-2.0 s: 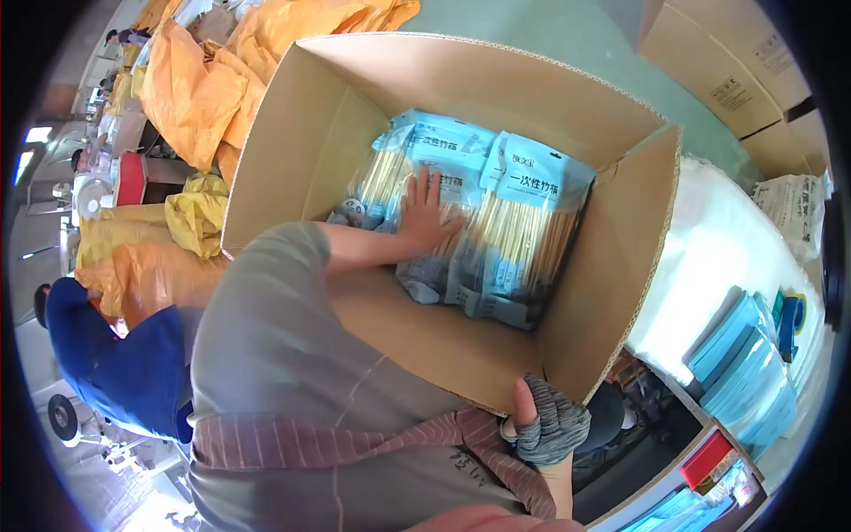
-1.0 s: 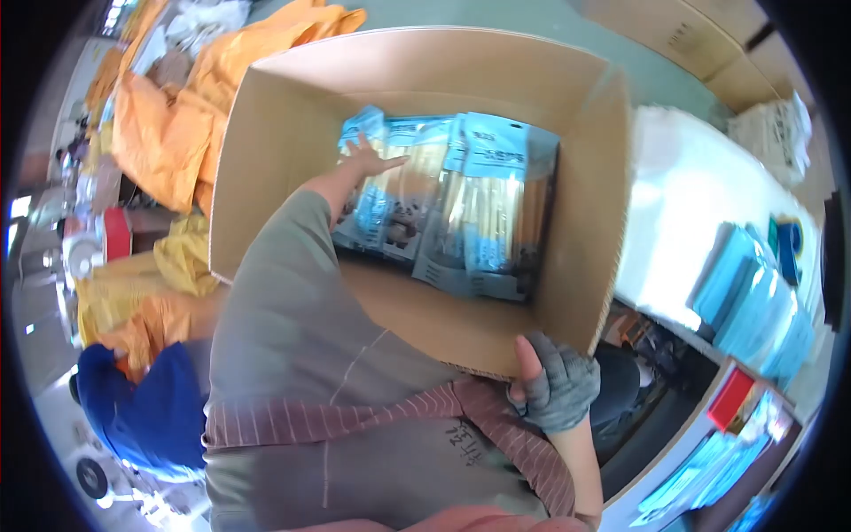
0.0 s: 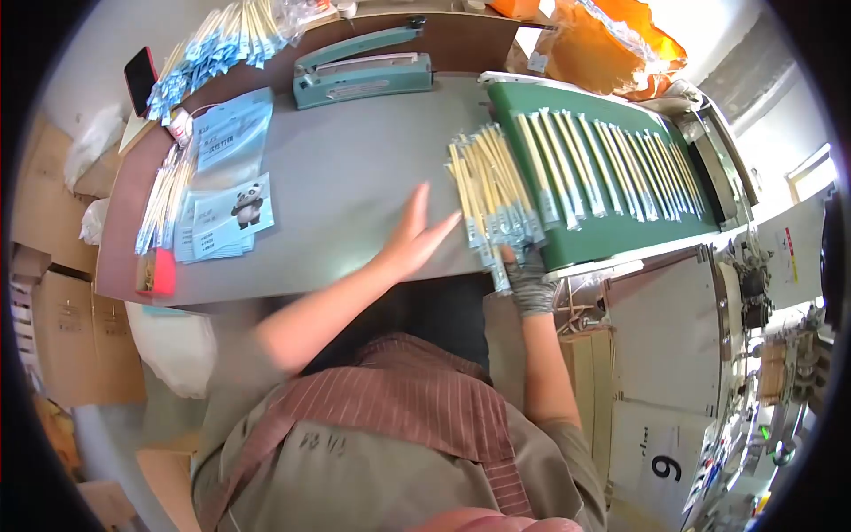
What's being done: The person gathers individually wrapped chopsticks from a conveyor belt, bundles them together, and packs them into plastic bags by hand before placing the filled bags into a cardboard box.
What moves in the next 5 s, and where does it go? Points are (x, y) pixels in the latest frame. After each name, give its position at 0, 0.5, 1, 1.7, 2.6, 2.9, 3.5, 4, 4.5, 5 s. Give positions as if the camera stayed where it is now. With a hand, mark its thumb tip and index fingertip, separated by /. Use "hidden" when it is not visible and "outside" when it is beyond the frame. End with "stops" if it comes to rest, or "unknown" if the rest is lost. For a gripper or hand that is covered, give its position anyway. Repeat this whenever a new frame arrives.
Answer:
large bundle of wrapped chopsticks: (492, 193) (399, 161) (397, 151) (390, 174) (350, 115) (309, 244) (303, 251) (309, 270) (320, 262) (304, 219)
blue panda plastic bag: (233, 173) (233, 173) (233, 173) (233, 173) (233, 173) (233, 173) (228, 180) (302, 188) (336, 179) (343, 194)
left hand: (453, 218)/(425, 186) (376, 167)/(367, 130) (381, 167)/(353, 131) (359, 136)/(339, 149) (391, 193)/(387, 149) (356, 250)/(356, 243) (218, 232)/(213, 233) (336, 222)/(340, 215) (359, 269)/(370, 251) (315, 260)/(311, 236)
right hand: (497, 250)/(533, 220) (495, 279)/(488, 240) (640, 186)/(655, 178) (450, 159)/(476, 148) (348, 154)/(406, 86) (360, 190)/(349, 190) (361, 188)/(351, 193) (360, 197)/(350, 202) (384, 262)/(381, 244) (403, 240)/(380, 211)

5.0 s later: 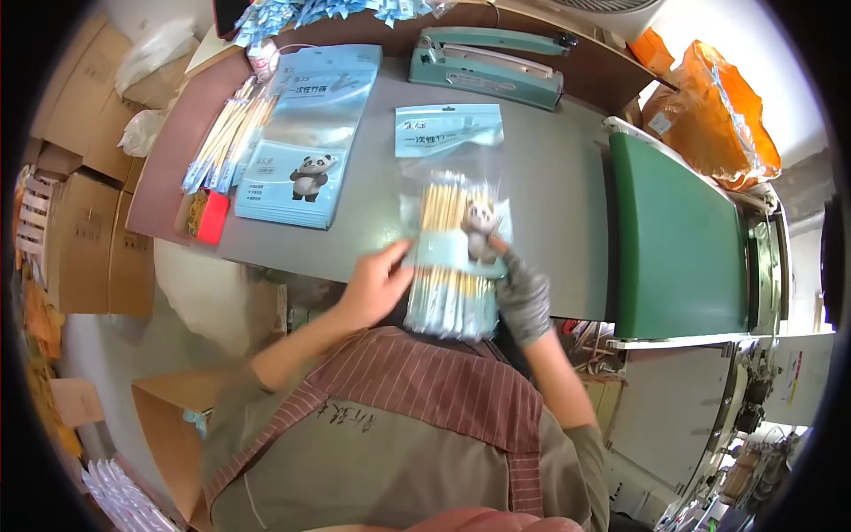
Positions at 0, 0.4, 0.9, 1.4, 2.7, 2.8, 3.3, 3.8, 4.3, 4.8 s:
large bundle of wrapped chopsticks: (452, 255) (504, 139) (551, 259) (497, 291) hidden hidden hidden hidden hidden hidden
blue panda plastic bag: (451, 199) (519, 80) (528, 251) (493, 273) (188, 438) (188, 438) hidden hidden hidden hidden
small bunch of chopsticks: hidden hidden hidden hidden hidden hidden outside outside outside (480, 287)
left hand: (410, 268)/(411, 239) outside (396, 264)/(415, 258) (452, 323)/(455, 269) (149, 403)/(148, 400) (127, 358)/(126, 351) outside outside outside (482, 308)/(496, 292)
right hand: (504, 272)/(494, 239) (651, 72)/(631, 71) (559, 313)/(556, 301) (502, 339)/(476, 343) (350, 294)/(350, 288) (388, 281)/(388, 276) (490, 274)/(490, 271) (506, 277)/(500, 276) (512, 274)/(505, 271) (491, 218)/(481, 193)

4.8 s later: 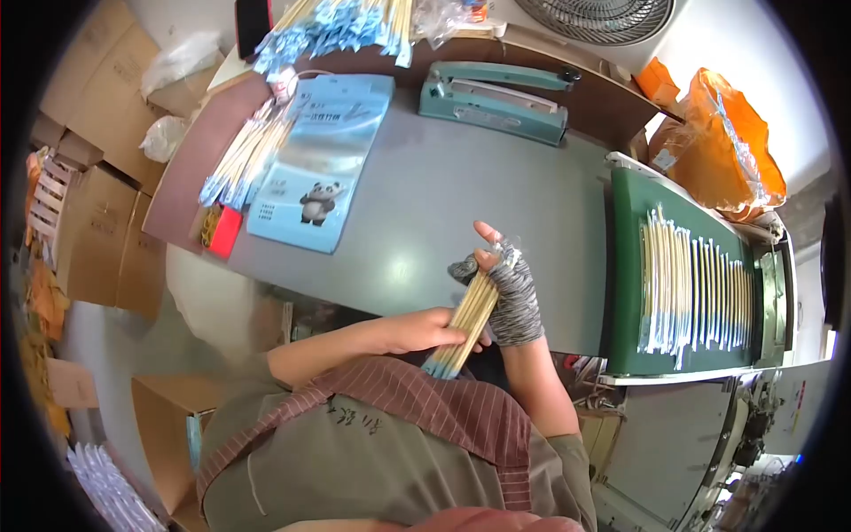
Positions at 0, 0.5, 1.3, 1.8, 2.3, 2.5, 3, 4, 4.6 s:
small bunch of chopsticks: (468, 319) (406, 345) (398, 393) (397, 388) (405, 393) (400, 385) (426, 404) (671, 198) hidden
left hand: (470, 339)/(487, 325) (430, 314)/(447, 305) (417, 407)/(433, 400) (409, 375)/(423, 368) (415, 407)/(428, 390) (402, 405)/(418, 383) (434, 418)/(447, 414) (671, 217)/(659, 268) unknown
right hand: (480, 253)/(476, 228) (395, 379)/(388, 371) (394, 377)/(387, 356) (390, 401)/(391, 373) (428, 387)/(425, 381) (413, 399)/(412, 392) (454, 412)/(452, 368) (712, 161)/(697, 165) unknown

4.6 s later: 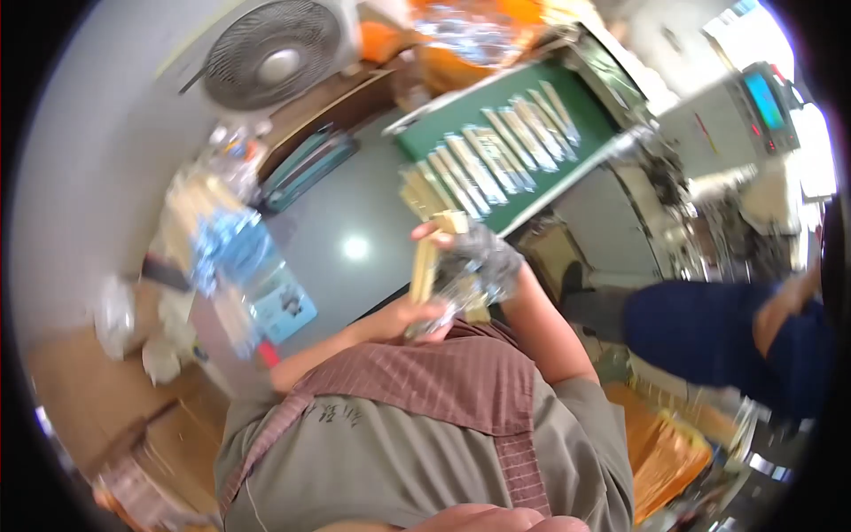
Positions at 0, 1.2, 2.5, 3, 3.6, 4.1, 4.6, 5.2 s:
small bunch of chopsticks: (429, 259) (517, 212) (586, 262) (784, 140) (805, 163) hidden hidden hidden
clear plastic chopstick wrappers: (455, 299) (515, 272) (492, 1) hidden hidden hidden hidden hidden
left hand: (445, 310)/(444, 324) (501, 278)/(505, 279) (505, 20)/(479, 2) (632, 180)/(629, 164) (535, 146)/(529, 139) (527, 163)/(524, 158) (522, 160)/(517, 158) (509, 173)/(503, 170)
right hand: (435, 240)/(415, 230) (533, 192)/(510, 178) (611, 225)/(602, 225) (798, 123)/(796, 126) (799, 162)/(807, 167) (801, 166)/(807, 173) (808, 246)/(807, 223) (798, 211)/(798, 216)

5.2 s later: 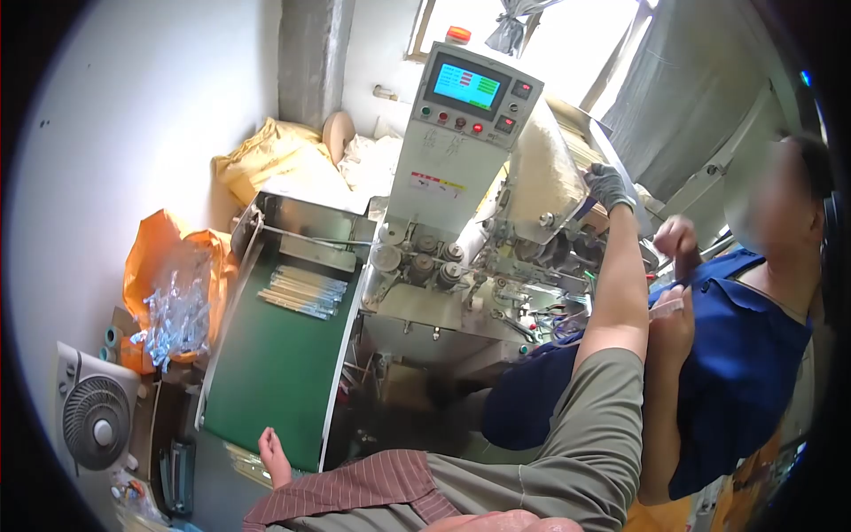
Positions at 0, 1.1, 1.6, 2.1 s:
bundle of wrapped chopsticks: (247, 464) (247, 464) (256, 467) (252, 489)
left hand: (271, 436)/(269, 431) (261, 507)/(248, 504) (262, 459)/(233, 464) (256, 482)/(223, 485)
right hand: (579, 170)/(584, 173) (323, 502)/(310, 490) (310, 483)/(309, 466) (288, 514)/(268, 501)

